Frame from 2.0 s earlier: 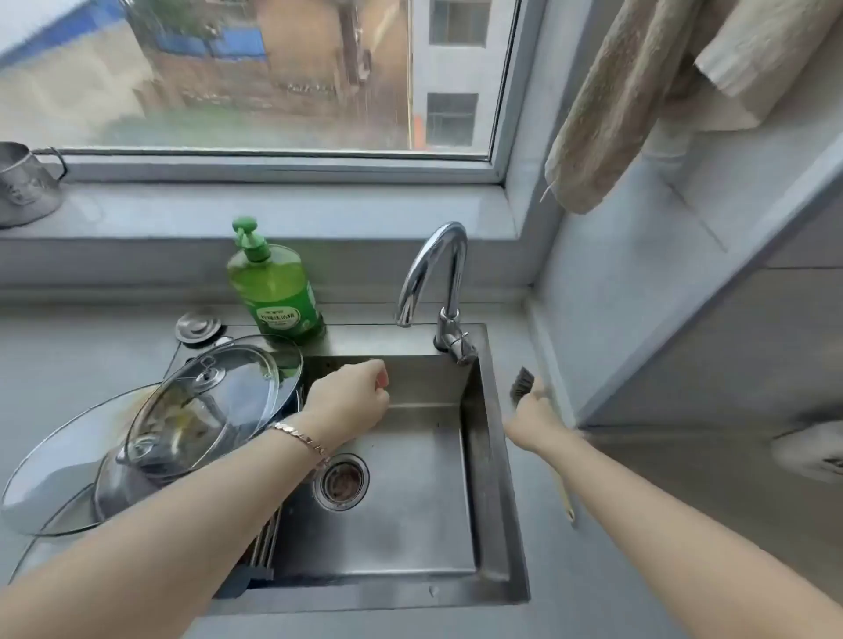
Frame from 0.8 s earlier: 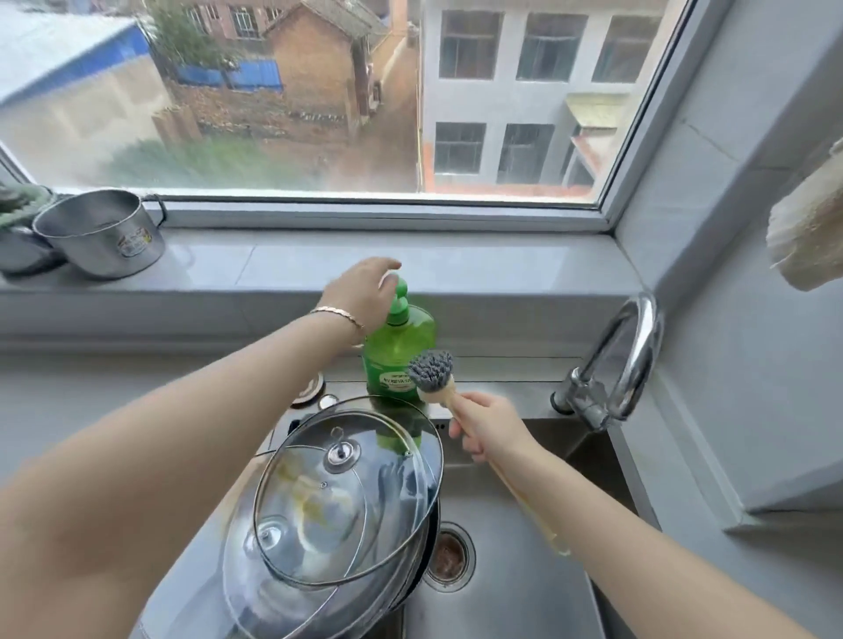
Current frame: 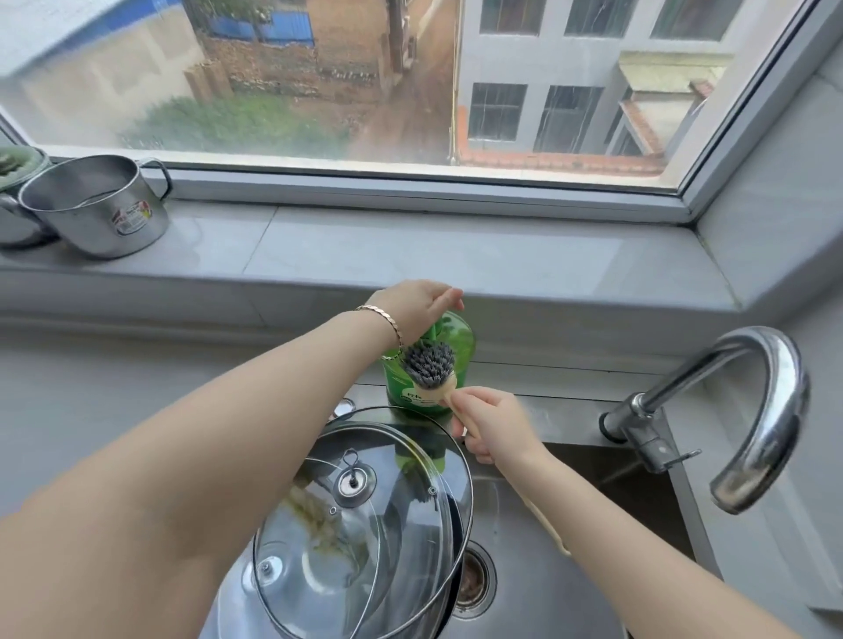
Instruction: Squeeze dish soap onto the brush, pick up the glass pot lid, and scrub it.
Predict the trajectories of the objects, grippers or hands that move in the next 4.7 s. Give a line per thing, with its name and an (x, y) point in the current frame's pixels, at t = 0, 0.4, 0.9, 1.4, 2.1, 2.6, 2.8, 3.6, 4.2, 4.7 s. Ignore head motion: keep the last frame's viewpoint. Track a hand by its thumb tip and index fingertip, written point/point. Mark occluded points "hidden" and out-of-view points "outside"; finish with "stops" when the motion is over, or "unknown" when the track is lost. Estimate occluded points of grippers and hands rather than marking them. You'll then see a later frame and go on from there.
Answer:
dish brush with gray bristles and beige handle: (445, 394) (441, 389) (458, 526) (435, 532) (549, 597) outside outside outside (634, 595) outside
glass pot lid with small metal loop handle: (362, 523) (362, 523) (362, 523) (363, 520) (416, 590) (506, 581) (506, 587) (539, 623) outside outside
left hand: (457, 286)/(460, 307) (456, 287)/(466, 299) (293, 475)/(273, 439) (279, 595)/(267, 588) outside (410, 566)/(423, 561) (384, 551)/(437, 553) (439, 585)/(492, 583) (485, 602)/(530, 613) (508, 630)/(538, 624)
right hand: (449, 393)/(439, 409) (446, 391)/(438, 408) (467, 530)/(454, 544) (434, 539)/(448, 574) (547, 606)/outside outside outside outside/(578, 619) (642, 614)/(606, 571) outside

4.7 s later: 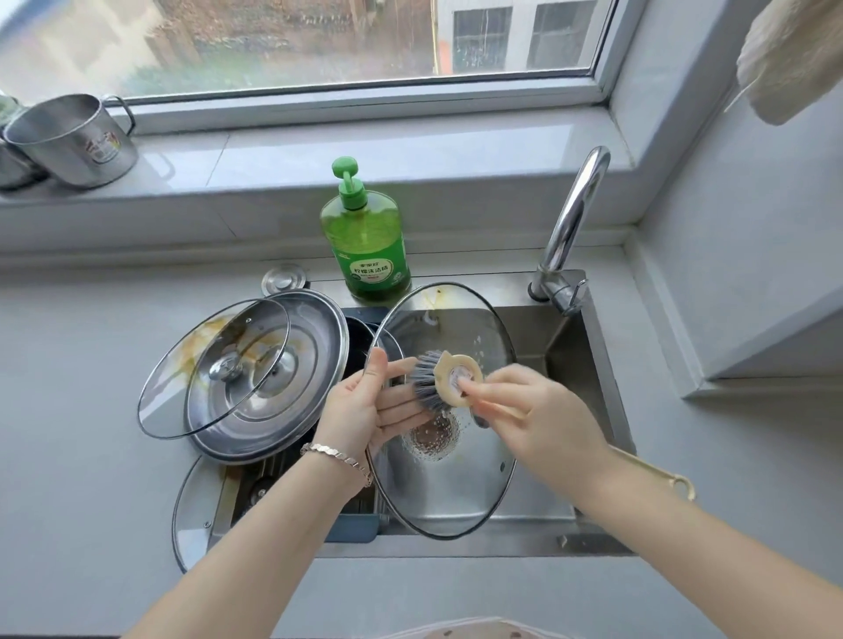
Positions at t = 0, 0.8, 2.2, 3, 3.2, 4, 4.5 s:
dish brush with gray bristles and beige handle: (465, 382) (501, 326) (428, 423) (488, 368) (449, 450) (509, 406) (556, 352)
glass pot lid with small metal loop handle: (443, 410) (451, 420) (454, 384) (446, 389) (434, 372) (411, 350) (439, 369)
left hand: (384, 346)/(419, 362) (419, 363)/(441, 373) (387, 341)/(428, 354) (356, 350)/(404, 359) (333, 350)/(385, 353) (295, 348)/(348, 347) (317, 357)/(380, 361)
right hand: (466, 405)/(447, 386) (480, 340)/(490, 292) (410, 454)/(398, 384) (471, 396)/(470, 341) (445, 474)/(426, 426) (489, 430)/(491, 375) (531, 362)/(535, 325)

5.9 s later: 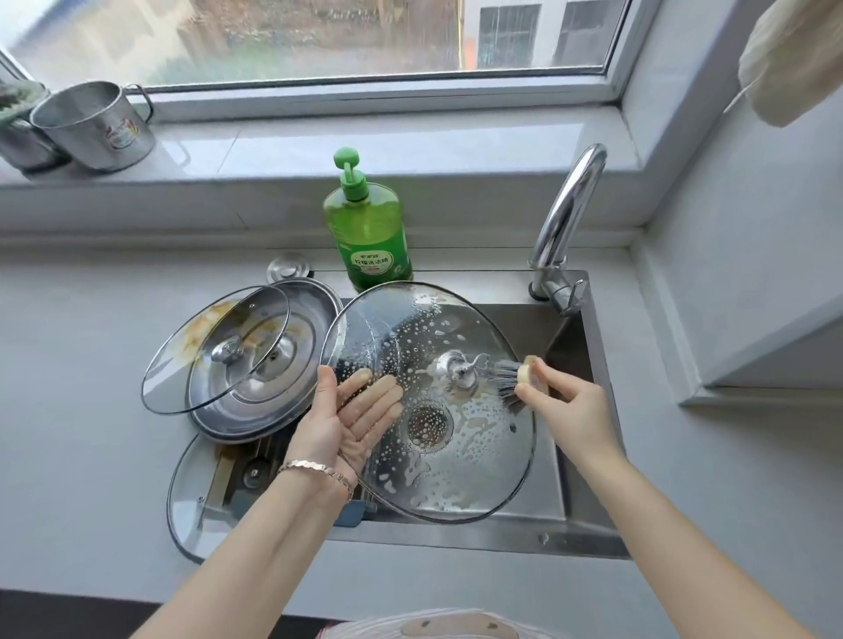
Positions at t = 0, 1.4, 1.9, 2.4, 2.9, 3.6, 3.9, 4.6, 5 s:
dish brush with gray bristles and beige handle: (533, 379) (500, 368) (531, 328) (504, 311) (538, 368) (497, 408) (618, 420) (671, 430) (703, 424)
glass pot lid with small metal loop handle: (428, 401) (427, 411) (437, 430) (431, 424) (419, 400) (394, 337) (458, 371) (518, 423) (530, 457)
left hand: (329, 358)/(375, 373) (337, 352)/(383, 376) (362, 360)/(399, 387) (420, 409)/(415, 387) (379, 375)/(382, 360) (362, 338)/(359, 325) (455, 396)/(453, 370) (502, 508)/(510, 472) (433, 423)/(425, 406)
right hand: (513, 390)/(527, 359) (488, 388)/(495, 340) (509, 336)/(518, 302) (480, 318)/(494, 280) (518, 378)/(530, 352) (482, 420)/(490, 383) (607, 382)/(594, 405) (614, 458)/(605, 429) (649, 463)/(616, 418)

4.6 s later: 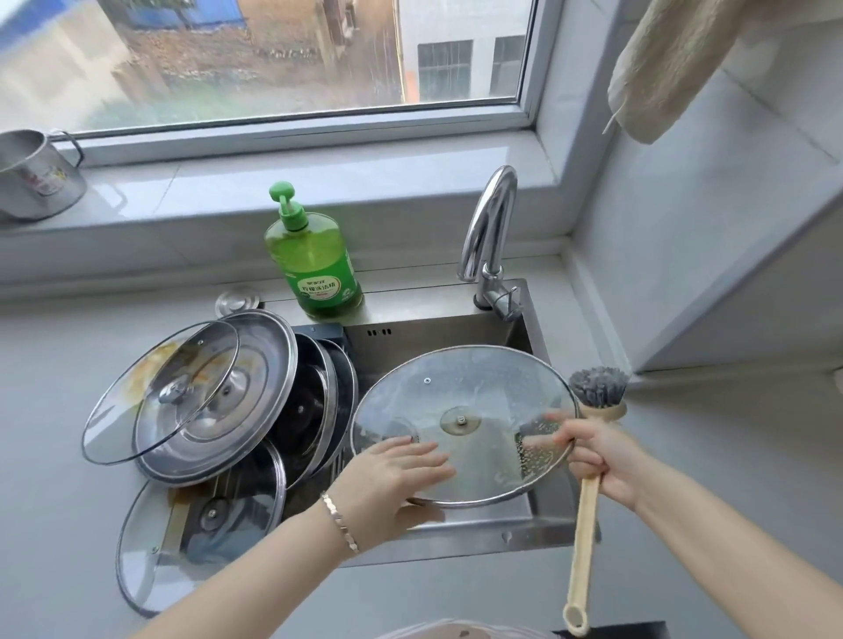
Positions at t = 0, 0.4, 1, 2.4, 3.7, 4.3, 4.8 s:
dish brush with gray bristles and beige handle: (598, 412) (620, 402) (482, 396) (419, 389) (408, 373) (370, 472) (380, 476)
glass pot lid with small metal loop handle: (464, 424) (477, 455) (447, 453) (441, 438) (438, 443) (420, 413) (422, 400)
left hand: (452, 505)/(459, 472) (384, 434)/(378, 421) (373, 497)/(381, 393) (367, 489)/(380, 385) (368, 489)/(386, 385) (329, 391)/(358, 382) (351, 357)/(372, 354)
right hand: (554, 446)/(543, 420) (581, 444)/(549, 408) (455, 400)/(476, 357) (405, 396)/(415, 352) (392, 392)/(396, 344) (357, 496)/(343, 440) (359, 486)/(362, 438)

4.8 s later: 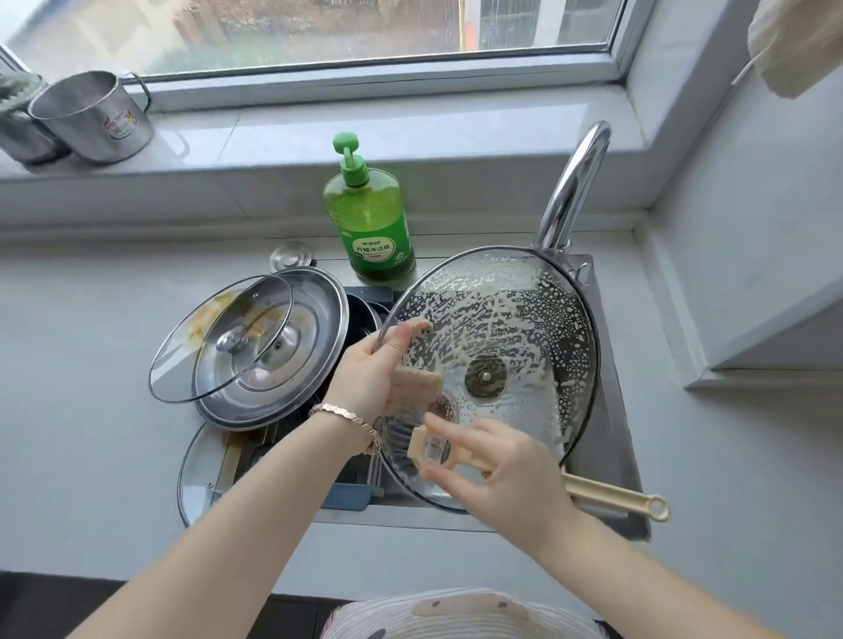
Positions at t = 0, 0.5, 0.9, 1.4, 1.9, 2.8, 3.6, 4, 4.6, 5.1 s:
dish brush with gray bristles and beige handle: (439, 451) (489, 355) (468, 393) (510, 383) (459, 440) (509, 424) (524, 385) (487, 409) (510, 386) (535, 365)
glass pot lid with small metal loop handle: (486, 377) (465, 375) (447, 362) (424, 347) (422, 340) (423, 364) (448, 392) (450, 412) (461, 413) (470, 411)
left hand: (416, 325)/(434, 323) (372, 326)/(398, 330) (352, 321)/(381, 335) (335, 311)/(359, 320) (334, 306)/(354, 321) (343, 315)/(361, 331) (384, 339)/(397, 361) (393, 358)/(400, 366) (405, 369)/(410, 366) (413, 384)/(421, 366)
right hand: (418, 459)/(419, 409) (461, 363)/(473, 326) (447, 396)/(456, 352) (485, 384)/(495, 359) (439, 448)/(443, 403) (492, 430)/(495, 394) (508, 384)/(518, 361) (471, 416)/(478, 379) (498, 390)/(504, 357) (516, 374)/(528, 336)

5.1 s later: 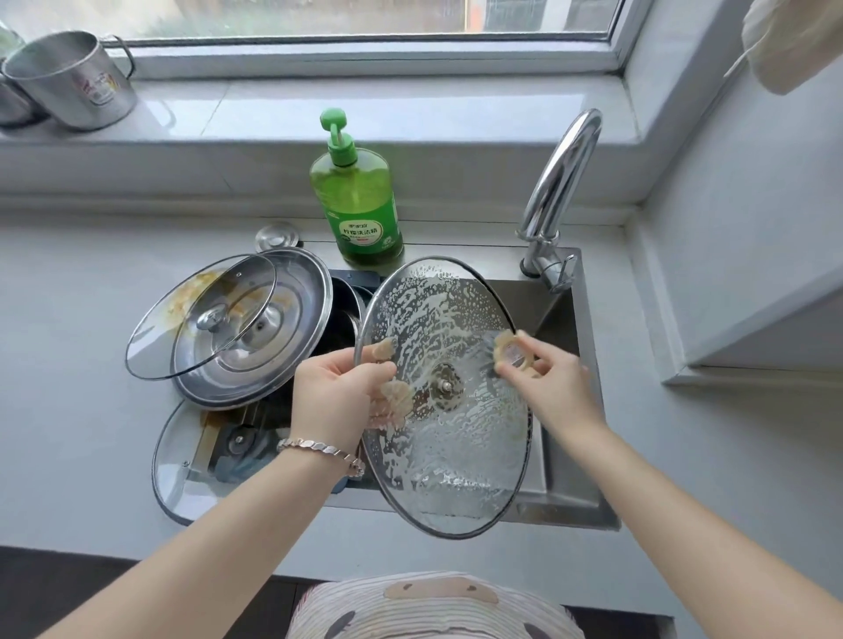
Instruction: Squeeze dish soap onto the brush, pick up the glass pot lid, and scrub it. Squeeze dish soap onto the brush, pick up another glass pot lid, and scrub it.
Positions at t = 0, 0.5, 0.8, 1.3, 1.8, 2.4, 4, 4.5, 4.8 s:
dish brush with gray bristles and beige handle: (515, 354) (516, 327) (509, 328) (454, 311) (482, 304) (569, 397) (545, 408) (490, 321) (395, 227)
glass pot lid with small metal loop handle: (444, 397) (443, 414) (446, 417) (443, 415) (444, 417) (422, 369) (485, 383) (466, 379) (466, 379)
left hand: (388, 367)/(397, 350) (378, 396)/(395, 361) (384, 399)/(403, 361) (383, 401)/(406, 365) (379, 396)/(405, 359) (352, 364)/(360, 340) (400, 325)/(420, 321) (357, 246)/(369, 222) (321, 66)/(324, 45)
right hand: (495, 363)/(510, 325) (492, 330)/(513, 299) (487, 328)/(509, 300) (445, 321)/(467, 285) (463, 300)/(486, 275) (538, 377)/(541, 400) (522, 422)/(524, 416) (478, 332)/(479, 340) (399, 238)/(383, 236)

